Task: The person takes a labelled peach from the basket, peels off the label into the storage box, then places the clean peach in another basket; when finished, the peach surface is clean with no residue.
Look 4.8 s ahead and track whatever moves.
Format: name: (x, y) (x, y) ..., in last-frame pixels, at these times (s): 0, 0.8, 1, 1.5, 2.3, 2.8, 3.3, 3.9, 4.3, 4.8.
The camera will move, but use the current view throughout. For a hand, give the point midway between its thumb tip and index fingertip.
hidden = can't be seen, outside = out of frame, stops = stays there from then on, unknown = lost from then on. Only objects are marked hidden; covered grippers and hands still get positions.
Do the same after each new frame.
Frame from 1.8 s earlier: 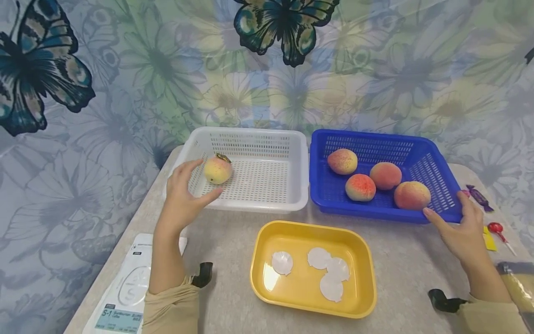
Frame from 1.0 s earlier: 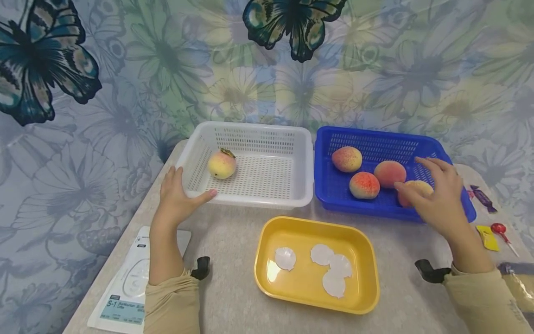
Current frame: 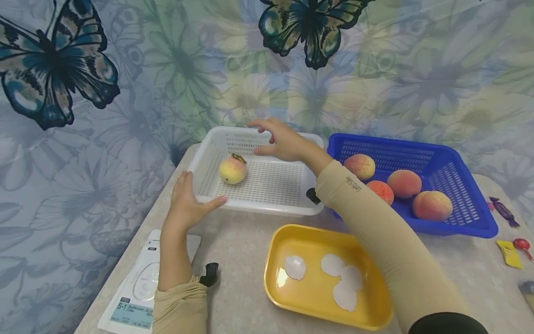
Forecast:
yellow-pink peach: (233, 170) (233, 170) (230, 172) (232, 172) (230, 173) (232, 174) (244, 181) (242, 167) (252, 159) (277, 171)
round black-and-gold sticker with white back: (239, 158) (239, 158) (238, 162) (240, 164) (231, 172) (232, 174) (243, 178) (241, 166) (252, 159) (280, 173)
right hand: (244, 138) (229, 165) (225, 167) (225, 173) (224, 174) (227, 177) (237, 182) (234, 172) (243, 162) (267, 175)

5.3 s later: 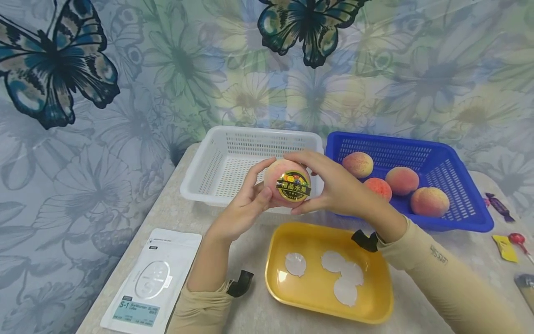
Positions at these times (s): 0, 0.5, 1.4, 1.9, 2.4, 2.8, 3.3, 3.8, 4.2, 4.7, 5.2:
yellow-pink peach: (287, 182) (288, 181) (287, 181) (285, 180) (285, 179) (285, 179) (286, 179) (290, 183) (299, 192) (320, 186) (347, 180)
round black-and-gold sticker with white back: (294, 186) (305, 186) (317, 175) (340, 204) (337, 257) (320, 283) (317, 290) stops
left hand: (267, 174) (274, 176) (273, 177) (270, 175) (270, 174) (270, 175) (270, 175) (275, 179) (290, 188) (315, 181) (348, 174)
right hand: (280, 185) (288, 189) (310, 179) (338, 205) (333, 253) (312, 280) (311, 287) (311, 281) (347, 249) (418, 220) (453, 213)

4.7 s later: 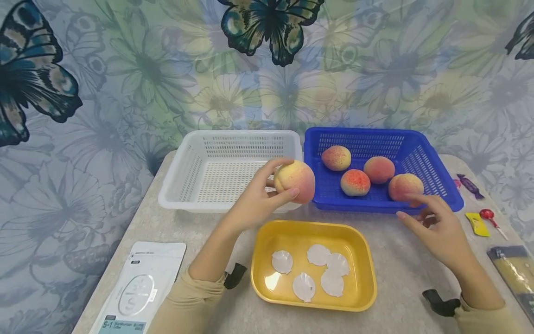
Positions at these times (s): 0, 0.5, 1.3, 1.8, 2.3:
yellow-pink peach: (295, 182) (322, 174) (340, 179) (343, 182) (345, 186)
left hand: (290, 178) (323, 168) (336, 174) (343, 179) (344, 185)
right hand: (394, 207) (426, 197) stops

